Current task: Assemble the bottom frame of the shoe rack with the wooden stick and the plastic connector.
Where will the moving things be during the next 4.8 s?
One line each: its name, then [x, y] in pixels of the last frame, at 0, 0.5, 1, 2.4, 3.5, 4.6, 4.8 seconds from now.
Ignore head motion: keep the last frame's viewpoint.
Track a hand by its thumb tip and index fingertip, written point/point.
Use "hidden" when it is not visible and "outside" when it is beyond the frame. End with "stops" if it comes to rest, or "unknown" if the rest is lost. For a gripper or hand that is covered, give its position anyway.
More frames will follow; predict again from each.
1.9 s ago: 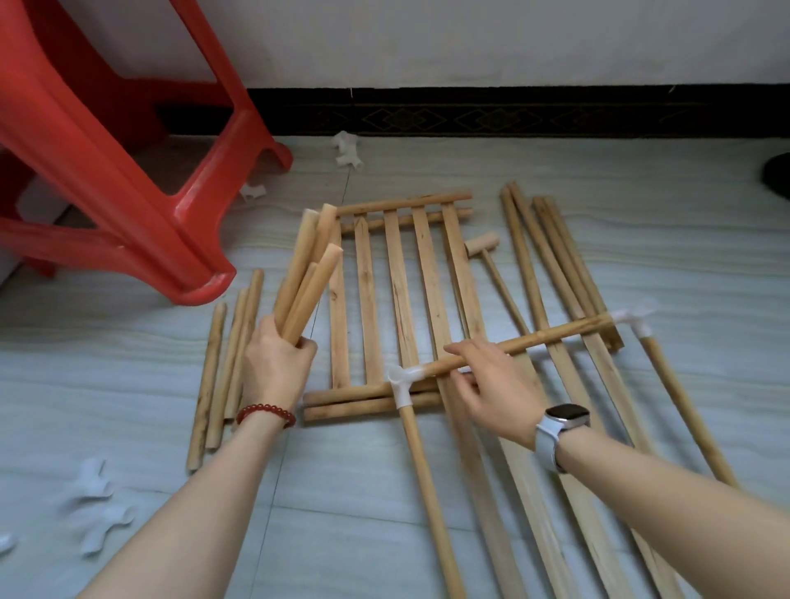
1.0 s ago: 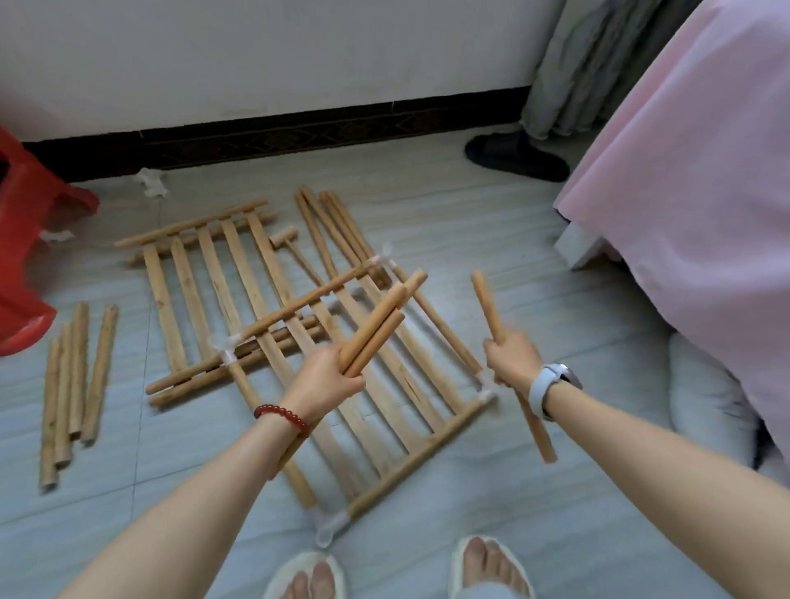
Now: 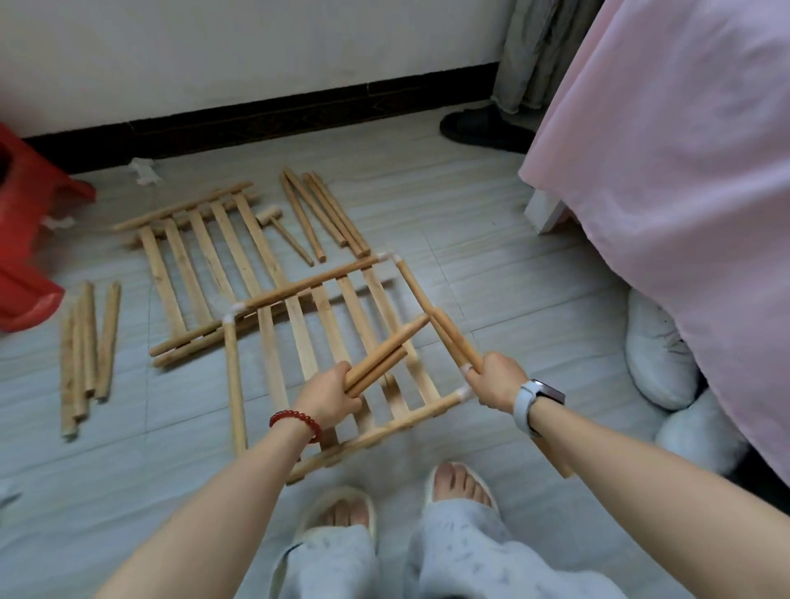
slatted wooden rack frame: [336, 358] [319, 388] [304, 366] [302, 359] stops
bunch of wooden sticks: [360, 374] [337, 388] [321, 389] [342, 386] [303, 363] [289, 318] [289, 319]
wooden stick: [500, 389] [485, 411] [444, 366] [463, 327] [410, 362] stops
left hand: [361, 397]/[358, 382] [342, 407]/[334, 393] [329, 394]/[328, 372] [340, 393]/[339, 354] [314, 363]/[315, 357] [278, 320]/[293, 303] [281, 321]/[293, 289]
right hand: [466, 365]/[475, 383] [458, 378]/[461, 396] [434, 358]/[434, 370] [452, 340]/[448, 345] [316, 342]/[310, 345] [370, 198]/[374, 195] [379, 197]/[382, 194]

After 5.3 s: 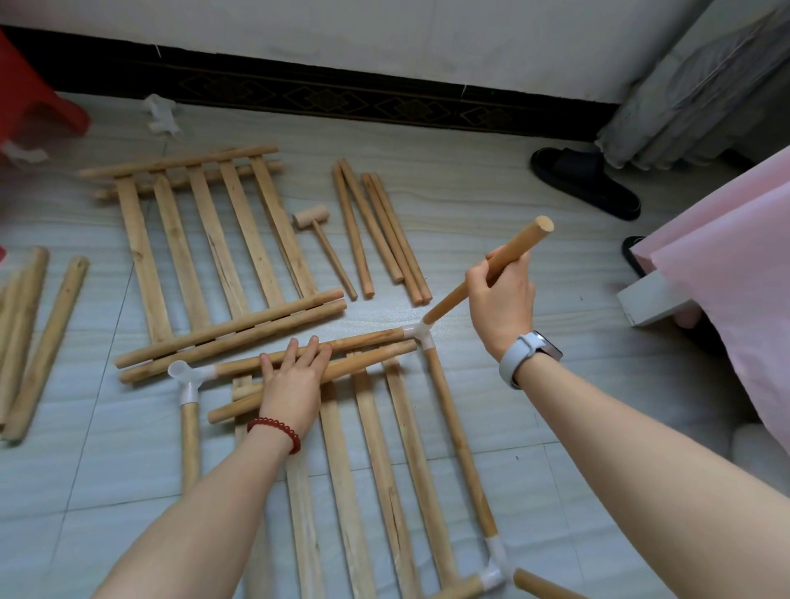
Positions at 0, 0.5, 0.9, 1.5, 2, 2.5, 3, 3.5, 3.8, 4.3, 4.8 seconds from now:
slatted wooden rack frame: [339, 475] [339, 475] [339, 475] [333, 500] [309, 502] stops
bunch of wooden sticks: [315, 377] [313, 380] [314, 378] [140, 319] [45, 330] [76, 313] [109, 328] [107, 335] [108, 342] [119, 343] hidden
wooden stick: [486, 272] [473, 270] [477, 275] [455, 270] stops
left hand: [302, 375]/[327, 334] [309, 378]/[327, 333] [311, 378]/[326, 334] [179, 330]/[176, 342] [106, 333]/[97, 348] [129, 314]/[120, 319] [150, 330]/[146, 337] [155, 337]/[144, 343] [152, 340]/[147, 351] [158, 342]/[147, 353] [130, 385]/[147, 412]
right hand: [481, 259]/[488, 257] [463, 264]/[463, 261] [465, 270]/[464, 269] [324, 383]/[317, 347] [283, 405]/[258, 353] [282, 408]/[257, 355] [288, 413]/[257, 356] [291, 414]/[257, 358] [291, 412]/[256, 358] [288, 404]/[256, 356] [206, 461]/[198, 428]

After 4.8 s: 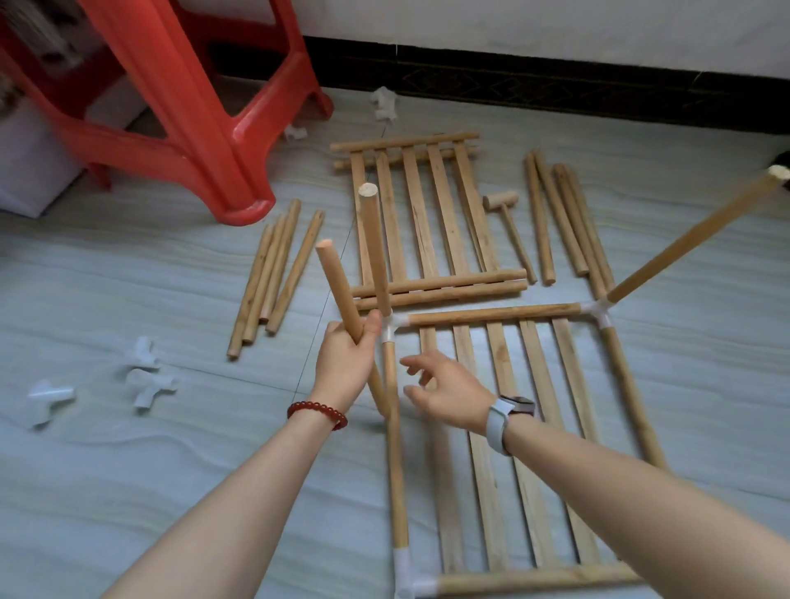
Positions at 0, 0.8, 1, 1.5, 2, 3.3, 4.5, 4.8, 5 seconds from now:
wooden stick: [354, 327] [555, 465] [593, 475] [635, 579] outside outside [374, 593] stops
left hand: [373, 305]/[381, 329] [396, 570]/[412, 484] [443, 541]/[444, 471] [440, 489]/[481, 457] [432, 484]/[480, 457] [433, 484]/[477, 454] [87, 374]/[106, 341] [114, 401]/[99, 367] [172, 390]/[142, 330]
right hand: [405, 384]/[398, 358] [501, 499]/[500, 488] [515, 498]/[517, 491] [532, 570]/[531, 561] [520, 594]/[508, 582] [506, 583]/[494, 566] [172, 336]/[175, 339] [157, 350]/[158, 339] [193, 360]/[191, 352]

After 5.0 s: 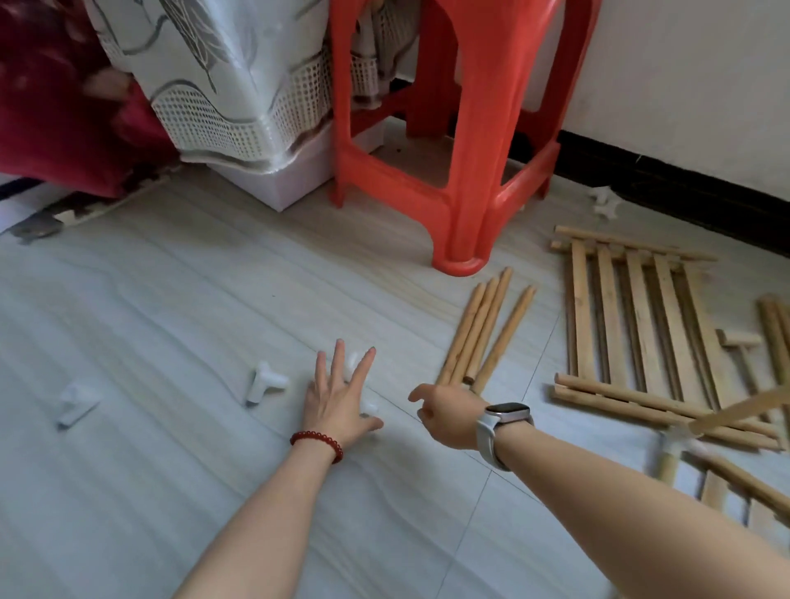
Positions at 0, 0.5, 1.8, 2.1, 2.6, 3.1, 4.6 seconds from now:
white plastic connector: [368, 408] [416, 410] hidden hidden outside outside hidden
white plastic connector: [354, 364] [429, 387] hidden hidden hidden hidden hidden
left hand: [378, 417]/[370, 350] [422, 392]/[425, 373] unknown
right hand: [418, 401]/[406, 388] [444, 391]/[431, 366] unknown

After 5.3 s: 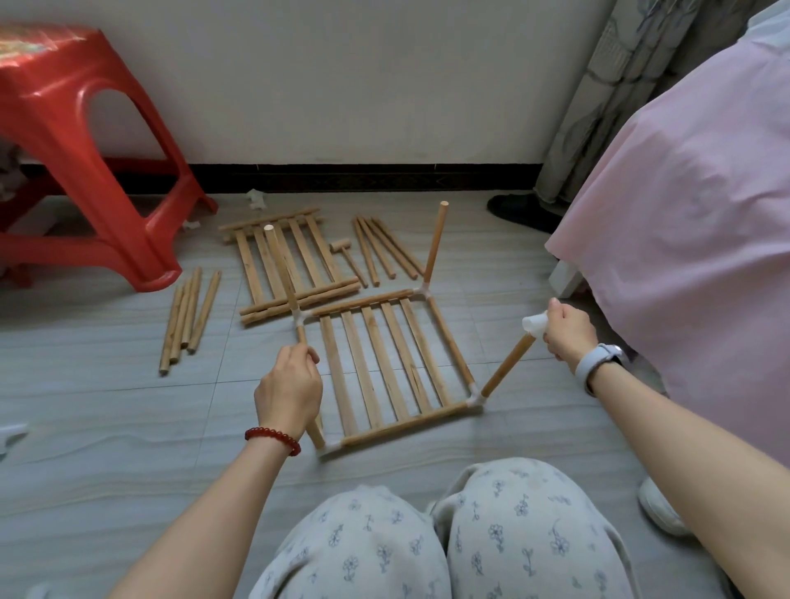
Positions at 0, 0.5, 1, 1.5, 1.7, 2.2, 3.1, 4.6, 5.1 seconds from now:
white plastic connector: [537, 325] [521, 327] [512, 328] [518, 346] [521, 340] [530, 325] hidden hidden hidden
white plastic connector: [10, 435] [10, 435] [10, 435] [10, 435] [10, 435] [10, 435] [10, 435] [226, 208] [258, 185]
white plastic connector: outside outside hidden hidden hidden hidden outside [342, 199] [359, 174]
left hand: [299, 349]/[311, 357] [298, 346]/[310, 355] [292, 340]/[304, 349] [297, 340]/[299, 356] [291, 340]/[299, 357] [202, 329]/[197, 312] outside [223, 207]/[233, 196] [261, 191]/[260, 156]
right hand: [553, 299]/[540, 317] [543, 314]/[528, 335] [498, 330]/[515, 333] [515, 328]/[518, 342] [509, 325]/[504, 327] [355, 297]/[359, 311] outside [338, 201]/[331, 196] [348, 165]/[341, 165]

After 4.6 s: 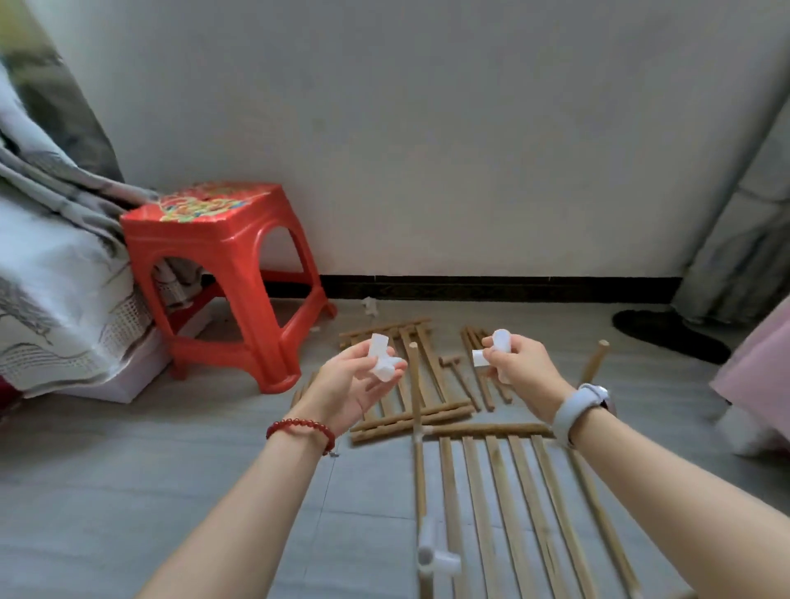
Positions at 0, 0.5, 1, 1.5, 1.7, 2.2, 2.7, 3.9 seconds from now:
white plastic connector: [381, 358] [429, 354] [430, 357] [413, 343] [414, 340] [410, 338] [423, 333] [416, 344]
white plastic connector: [494, 351] [536, 347] [524, 351] [503, 357] [500, 354] [510, 356] [511, 352] [527, 351]
left hand: [380, 359]/[390, 347] [436, 364]/[433, 324] [423, 351]/[435, 332] [429, 343]/[407, 322] [425, 332]/[416, 328] [414, 318]/[407, 326] [422, 315]/[417, 325] [408, 326]/[412, 340]
right hand: [489, 352]/[480, 345] [523, 335]/[512, 332] [511, 343]/[506, 334] [494, 351]/[489, 345] [492, 350]/[488, 345] [503, 352]/[499, 348] [507, 348]/[502, 344] [523, 348]/[522, 343]

